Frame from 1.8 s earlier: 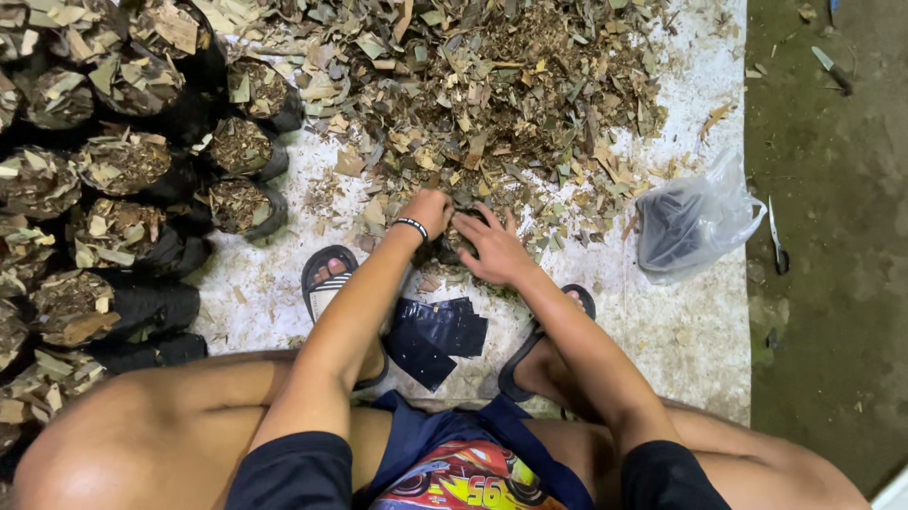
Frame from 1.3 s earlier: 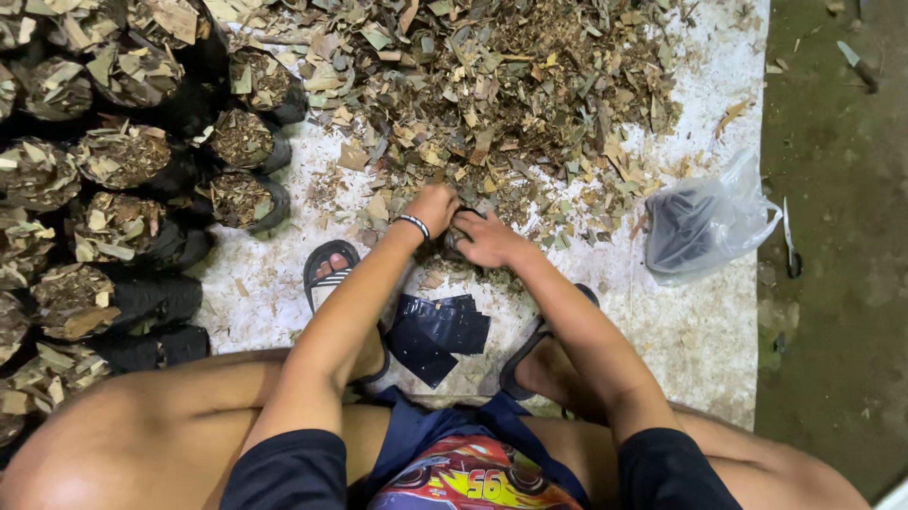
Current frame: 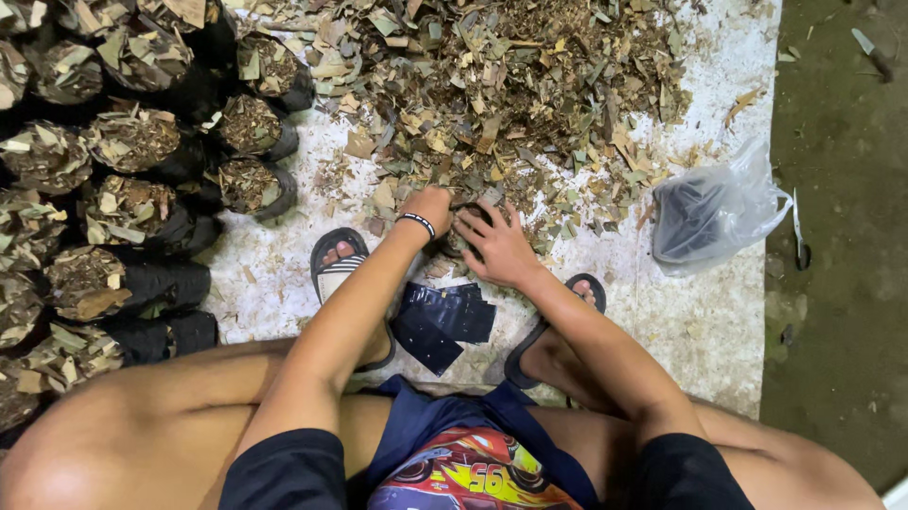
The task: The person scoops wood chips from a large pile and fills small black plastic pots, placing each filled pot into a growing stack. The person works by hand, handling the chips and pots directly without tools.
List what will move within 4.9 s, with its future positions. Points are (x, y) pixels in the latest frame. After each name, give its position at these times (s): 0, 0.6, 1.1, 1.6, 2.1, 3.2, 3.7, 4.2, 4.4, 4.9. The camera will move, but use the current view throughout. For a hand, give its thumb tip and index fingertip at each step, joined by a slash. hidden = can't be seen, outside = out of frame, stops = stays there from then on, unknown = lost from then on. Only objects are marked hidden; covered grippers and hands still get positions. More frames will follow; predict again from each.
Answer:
left hand: (445, 214)/(442, 207) (453, 205)/(450, 203) (443, 217)/(434, 205) (435, 212)/(432, 206) (444, 207)/(439, 194) (431, 215)/(425, 214) (436, 212)/(432, 183) (449, 229)/(429, 214) (462, 219)/(445, 195) (460, 205)/(459, 191)
right hand: (466, 252)/(460, 221) (454, 243)/(461, 221) (477, 240)/(475, 219) (448, 258)/(443, 218) (451, 230)/(453, 201) (441, 264)/(436, 222) (447, 254)/(439, 230) (482, 217)/(484, 202) (482, 215)/(484, 205) (469, 242)/(466, 214)

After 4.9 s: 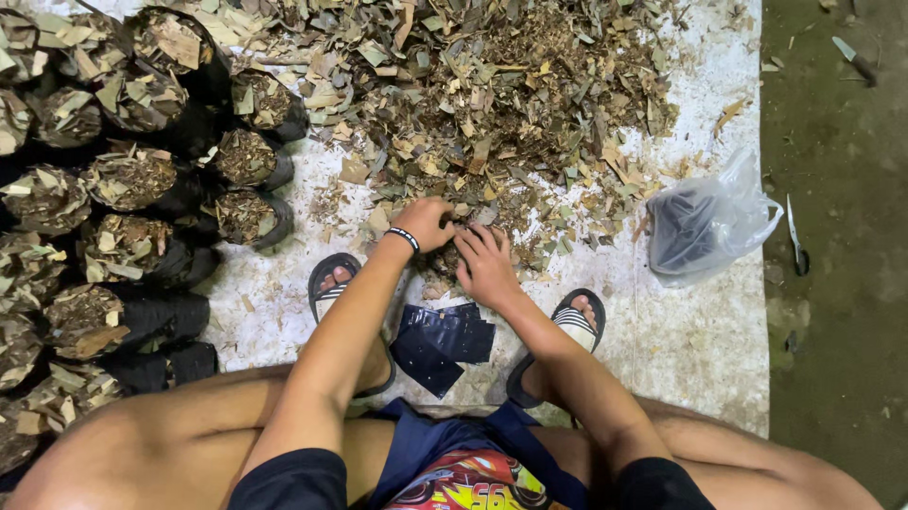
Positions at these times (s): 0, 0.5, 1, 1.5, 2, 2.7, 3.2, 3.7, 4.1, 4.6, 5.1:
left hand: (452, 227)/(450, 212) (448, 223)/(452, 220) (450, 227)/(457, 217) (451, 237)/(444, 221) (456, 231)/(459, 222) (443, 227)/(441, 216) (441, 218)/(442, 216) (448, 218)/(452, 217) (459, 219)/(448, 215) (434, 201)/(429, 194) (453, 223)/(447, 204)
right hand: (462, 263)/(458, 235) (443, 274)/(458, 236) (462, 274)/(459, 251) (487, 238)/(487, 209) (468, 254)/(468, 224) (464, 246)/(459, 214) (458, 256)/(453, 228) (452, 257)/(457, 226) (489, 237)/(476, 229) (507, 250)/(489, 180) (520, 230)/(513, 215)

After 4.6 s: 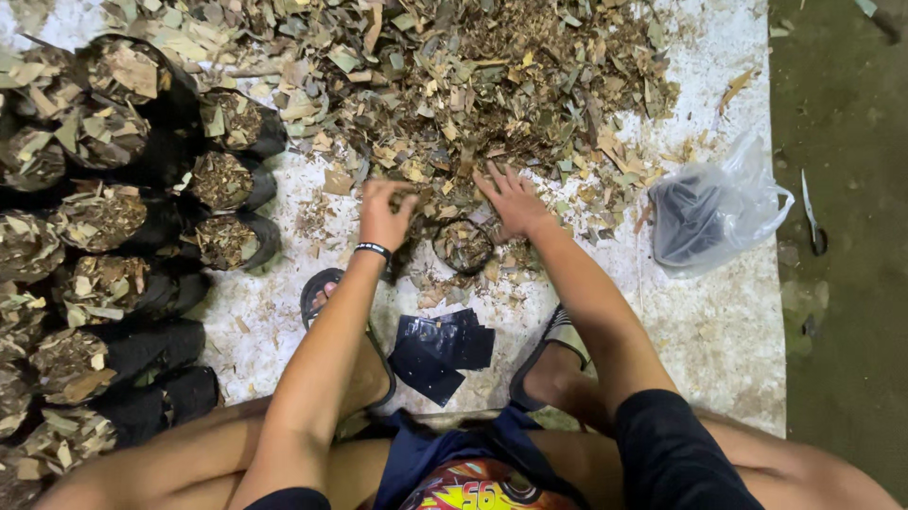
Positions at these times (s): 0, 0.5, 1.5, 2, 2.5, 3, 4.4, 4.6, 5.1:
small black plastic pot: (463, 245) (458, 239) (447, 246) (445, 239) (450, 242) (445, 243) (459, 240) stops
left hand: (417, 203)/(411, 195) (438, 225)/(430, 204) (429, 228)/(426, 221) (434, 226)/(433, 221) (439, 233)/(440, 223) (432, 222)/(425, 220) (456, 216)/(462, 209) (452, 212)/(458, 206) (440, 220)/(438, 206)
right hand: (498, 245)/(474, 174) (511, 223)/(503, 208) (467, 264)/(450, 234) (447, 271)/(442, 240) (465, 252)/(459, 234) (456, 280)/(441, 239) (471, 245)/(467, 234) (477, 243)/(475, 216) (462, 224)/(471, 214)

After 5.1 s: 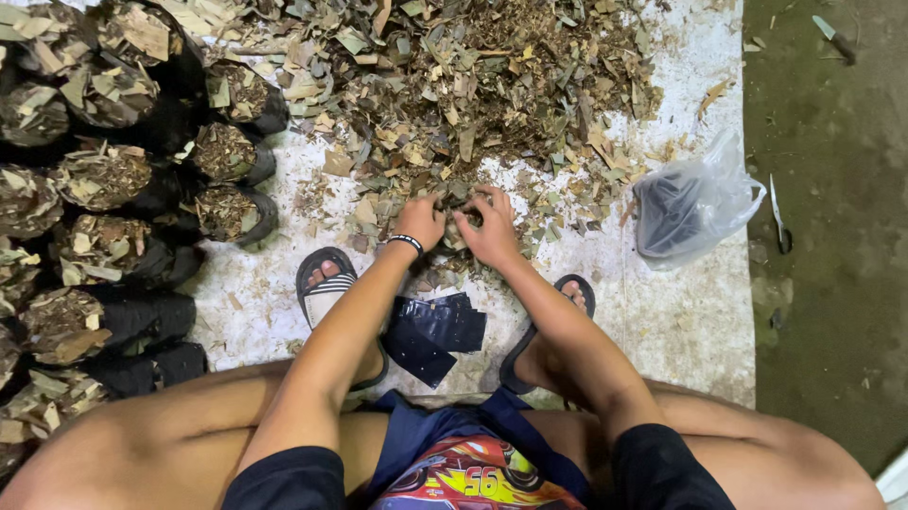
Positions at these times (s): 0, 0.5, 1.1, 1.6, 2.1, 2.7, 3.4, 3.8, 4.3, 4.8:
left hand: (438, 214)/(436, 200) (441, 217)/(444, 202) (437, 228)/(435, 215) (435, 228)/(433, 212) (436, 219)/(433, 202) (431, 213)/(430, 209) (427, 218)/(426, 210) (422, 225)/(424, 212) (431, 224)/(436, 208) (431, 230)/(422, 225)
right hand: (460, 217)/(470, 208) (528, 180)/(521, 182) (473, 208)/(463, 159) (507, 204)/(497, 180) (482, 229)/(480, 189) (492, 213)/(497, 197) (461, 239)/(434, 208) (464, 247)/(436, 228) (455, 249)/(447, 243) (456, 256)/(452, 230)

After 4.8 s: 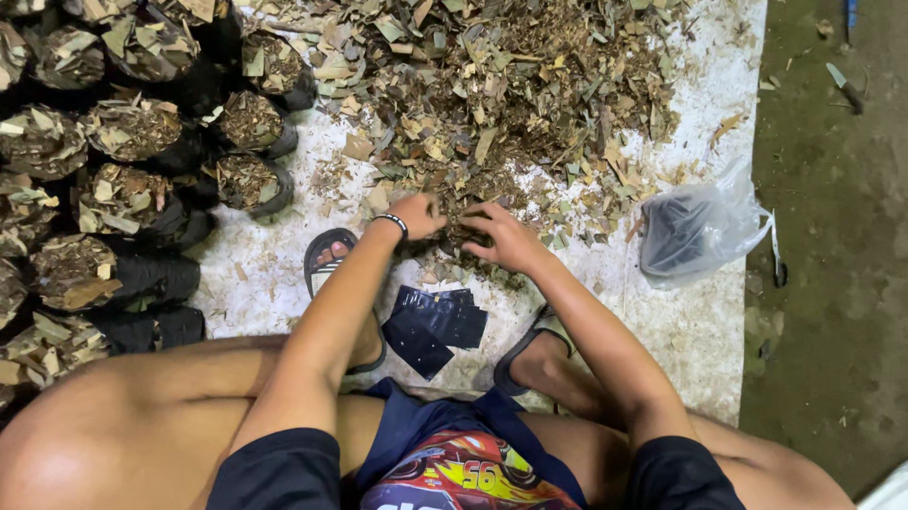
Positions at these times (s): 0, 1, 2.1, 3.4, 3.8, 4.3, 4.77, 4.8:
left hand: (443, 220)/(433, 215) (449, 232)/(439, 242) (433, 215)/(432, 217) (447, 216)/(445, 214) (453, 210)/(447, 211) (453, 209)/(444, 199) (448, 202)/(445, 198) (448, 201)/(446, 198)
right hand: (469, 247)/(466, 221) (473, 264)/(461, 243) (469, 249)/(449, 220) (462, 260)/(452, 223) (461, 253)/(454, 228) (484, 235)/(488, 213) (456, 245)/(455, 207) (453, 246)/(454, 207)

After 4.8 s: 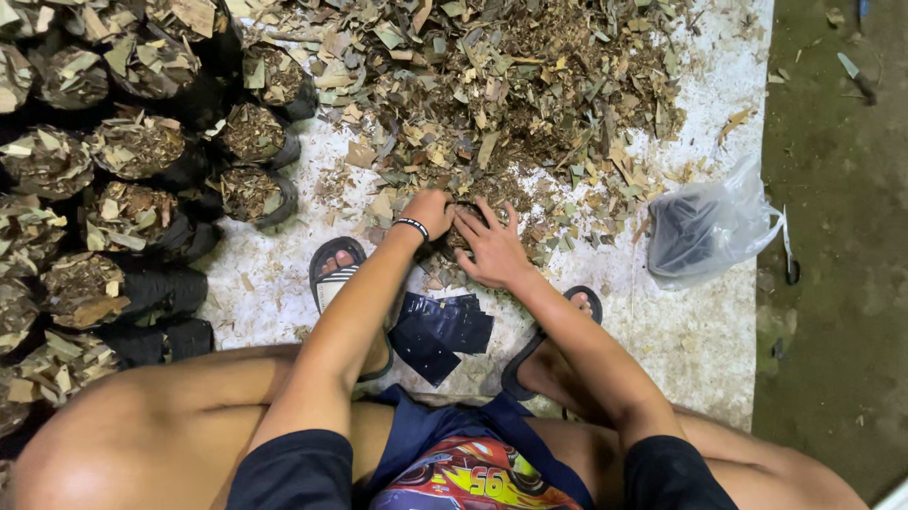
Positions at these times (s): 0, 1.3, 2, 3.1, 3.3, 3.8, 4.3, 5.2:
left hand: (452, 206)/(450, 203) (454, 203)/(446, 204) (461, 205)/(452, 202) (456, 206)/(458, 206) (450, 211)/(458, 205) (452, 205)/(444, 197) (462, 234)/(449, 208) (461, 211)/(468, 204)
right hand: (457, 251)/(457, 212) (487, 237)/(491, 222) (482, 253)/(493, 225) (452, 254)/(462, 211) (451, 254)/(463, 213) (458, 249)/(462, 216) (493, 239)/(499, 217) (463, 251)/(474, 212)

